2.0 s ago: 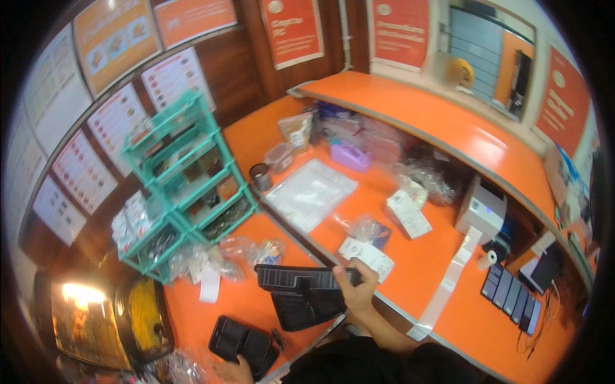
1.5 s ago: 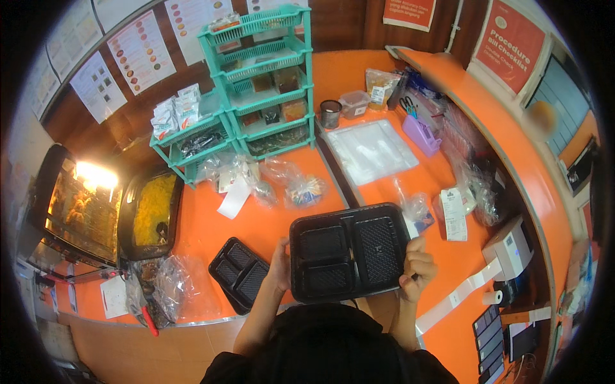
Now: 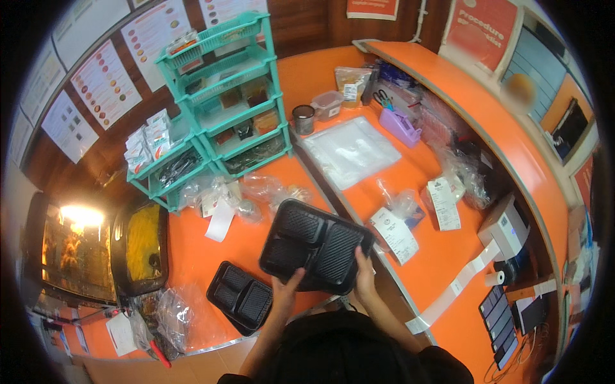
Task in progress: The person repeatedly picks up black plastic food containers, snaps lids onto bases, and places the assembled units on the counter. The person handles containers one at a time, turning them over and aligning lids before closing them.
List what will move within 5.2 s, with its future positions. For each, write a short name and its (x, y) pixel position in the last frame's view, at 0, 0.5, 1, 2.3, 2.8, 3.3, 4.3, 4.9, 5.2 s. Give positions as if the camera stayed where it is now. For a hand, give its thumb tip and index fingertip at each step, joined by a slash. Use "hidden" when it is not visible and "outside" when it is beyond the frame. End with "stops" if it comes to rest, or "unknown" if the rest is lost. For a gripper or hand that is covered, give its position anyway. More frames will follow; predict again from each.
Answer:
black plastic compartment tray: (315, 247) (355, 259) (436, 261) (442, 267) stops
black plastic compartment tray: (361, 280) (361, 280) (361, 280) (341, 267) (357, 271) (381, 278) (382, 280) (385, 289) (411, 303)
left hand: (301, 270)/(288, 257) (337, 282)/(333, 269) (350, 289)/(353, 285) (288, 281)/(282, 269) (346, 296)/(344, 271) (324, 289)/(318, 281) (319, 275)/(311, 255) (324, 280)/(307, 244) (345, 294)/(326, 248)
right hand: (359, 247)/(351, 240) (370, 278)/(386, 252) (440, 280)/(452, 269) (351, 273)/(356, 263) (347, 269)/(357, 261) (334, 269)/(337, 260) (331, 279)/(331, 280) (333, 290)/(334, 292) (355, 276)/(352, 280)

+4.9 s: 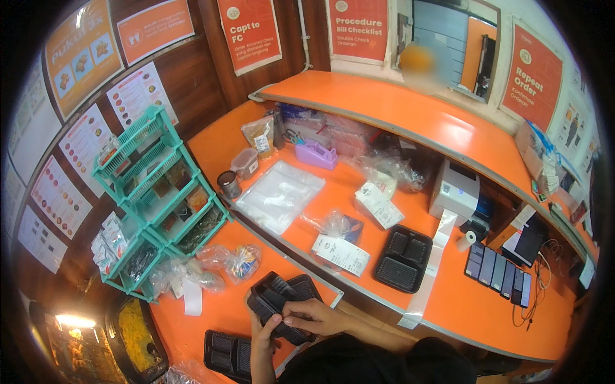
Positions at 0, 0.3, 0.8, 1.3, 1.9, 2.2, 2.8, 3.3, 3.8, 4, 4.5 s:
black plastic compartment tray: (280, 306) (283, 310) (300, 312) (291, 303) (237, 292) (236, 321) (214, 304) (236, 318) (250, 289) (245, 299) (258, 310)
black plastic compartment tray: (232, 354) (232, 354) (232, 354) (232, 354) (219, 357) (241, 349) (222, 326) (233, 314) (257, 284) (254, 294) (269, 305)
left hand: (279, 316)/(258, 292) (303, 321)/(272, 289) (322, 320)/(296, 283) (322, 324)/(292, 282) (257, 338)/(223, 334) (247, 369)/(238, 371) (226, 354)/(206, 346) (237, 334)/(217, 326) (289, 327)/(248, 305) (291, 317)/(238, 283) (298, 320)/(257, 282)
right hand: (286, 321)/(291, 323) (299, 303)/(302, 308) (308, 299)/(312, 303) (309, 304)/(312, 307) (278, 301)/(279, 295) (254, 303)/(252, 303) (274, 314)/(269, 310) (275, 349)/(268, 346) (269, 294)/(261, 284) (269, 311)/(265, 299) (279, 304)/(273, 299)

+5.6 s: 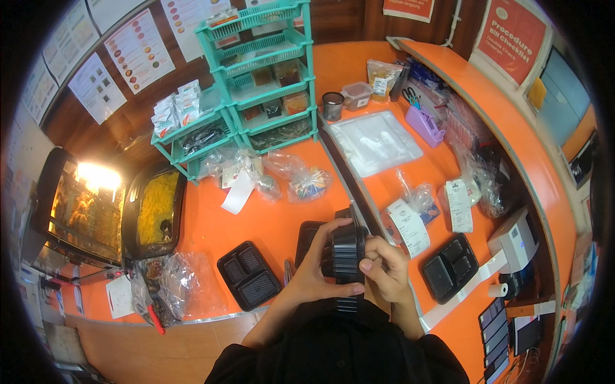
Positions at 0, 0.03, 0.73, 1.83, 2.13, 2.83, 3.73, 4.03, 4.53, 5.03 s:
black plastic compartment tray: (346, 257) (346, 256) (348, 255) (456, 247) (455, 269) (444, 270) (454, 264) stops
black plastic compartment tray: (351, 256) (351, 256) (353, 254) (460, 244) (459, 267) (448, 268) (454, 263) stops
black plastic compartment tray: (249, 276) (249, 276) (249, 276) (249, 276) (249, 276) (249, 276) (249, 269) (247, 256) (324, 247) (332, 247)
black plastic compartment tray: (309, 243) (309, 243) (309, 243) (309, 243) (309, 243) (309, 243) (335, 248) (338, 247) (340, 257) (329, 252)
left hand: (363, 288)/(348, 221) (363, 288)/(348, 220) (364, 284)/(348, 220) (359, 248)/(361, 235) (368, 251)/(370, 244) (353, 250)/(358, 246) (242, 292)/(224, 275) (244, 285)/(232, 272) (327, 270)/(324, 265) (304, 245)/(298, 237)
right hand: (360, 261)/(359, 255) (360, 261)/(359, 255) (358, 259)/(361, 248) (464, 289)/(466, 283) (473, 302)/(470, 300) (477, 276)/(475, 267) (370, 244)/(375, 239) (367, 248)/(373, 242) (373, 239)/(373, 243) (362, 245)/(374, 233)

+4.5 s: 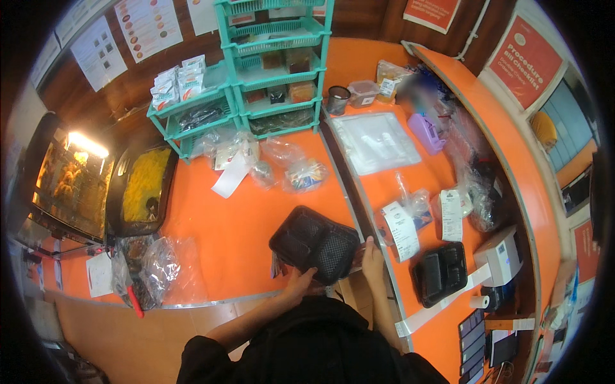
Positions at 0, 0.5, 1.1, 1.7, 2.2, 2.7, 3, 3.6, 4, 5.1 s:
black plastic compartment tray: (314, 244) (323, 245) (320, 244) (318, 245) (319, 244) (320, 227) (312, 234) (330, 234) (338, 236) (337, 212)
black plastic compartment tray: (325, 254) (316, 248) (307, 245) (307, 246) (307, 246) (306, 233) (297, 237) (320, 237) (328, 240) (321, 221)
left hand: (315, 268)/(311, 263) (295, 240)/(289, 232) (281, 238)/(278, 235) (281, 241)/(277, 234) (281, 241)/(277, 235) (285, 231)/(276, 222) (256, 239)/(280, 227) (310, 219)/(314, 212) (353, 245)/(335, 201) (352, 258)/(333, 199)
right hand: (364, 241)/(363, 245) (352, 245)/(364, 235) (345, 242)/(357, 240) (345, 248)/(357, 241) (343, 244)/(356, 239) (349, 222)/(360, 218) (345, 225)/(356, 220) (354, 229)/(370, 218) (356, 226)/(355, 219) (357, 239)/(357, 214)

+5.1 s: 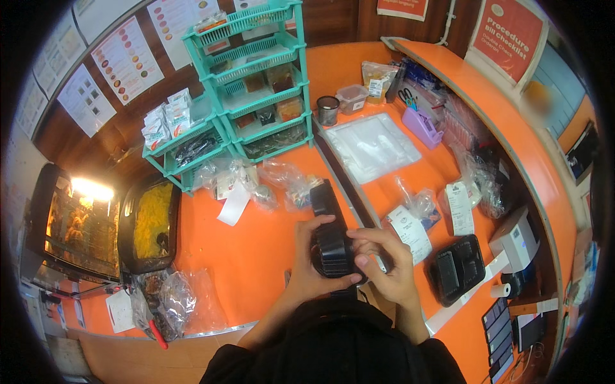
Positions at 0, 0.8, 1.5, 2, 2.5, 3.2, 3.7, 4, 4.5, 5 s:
black plastic compartment tray: (332, 235) (340, 257) (340, 257) (337, 253) (346, 248) (349, 252) (354, 251) (352, 249) stops
black plastic compartment tray: (328, 236) (335, 259) (335, 259) (333, 254) (341, 249) (343, 252) (349, 252) (347, 250) stops
left hand: (357, 275)/(330, 219) (351, 264)/(338, 216) (351, 260)/(338, 216) (353, 260)/(339, 215) (353, 264)/(346, 222) (358, 272)/(348, 226) (366, 281)/(362, 228) (364, 277)/(361, 225) (359, 278)/(351, 226) (360, 285)/(355, 228)
right hand: (357, 258)/(355, 233) (354, 247)/(349, 232) (357, 244)/(356, 228) (354, 244)/(356, 232) (354, 253)/(354, 235) (356, 259)/(356, 241) (368, 263)/(383, 240) (366, 261)/(382, 240) (355, 268)/(367, 243) (360, 273)/(374, 249)

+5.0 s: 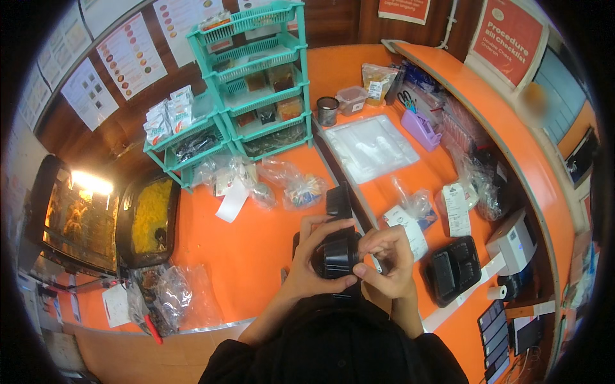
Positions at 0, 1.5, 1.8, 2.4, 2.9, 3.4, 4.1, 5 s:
black plastic compartment tray: (343, 242) (329, 219) (324, 215) (341, 231) (342, 231) (343, 234) (365, 238) (463, 270)
black plastic compartment tray: (338, 243) (324, 221) (319, 217) (335, 233) (336, 233) (337, 236) (352, 243) (315, 242)
left hand: (355, 280)/(351, 223) (361, 266)/(340, 221) (361, 266)/(339, 222) (357, 274)/(350, 222) (356, 279)/(350, 222) (355, 280)/(350, 224) (360, 279)/(350, 229) (299, 266)/(281, 216)
right hand: (355, 267)/(369, 243) (355, 267)/(372, 256) (354, 267)/(370, 259) (357, 270)/(375, 244) (357, 270)/(378, 245) (357, 271)/(377, 248) (386, 255)/(393, 244) (435, 279)/(439, 269)

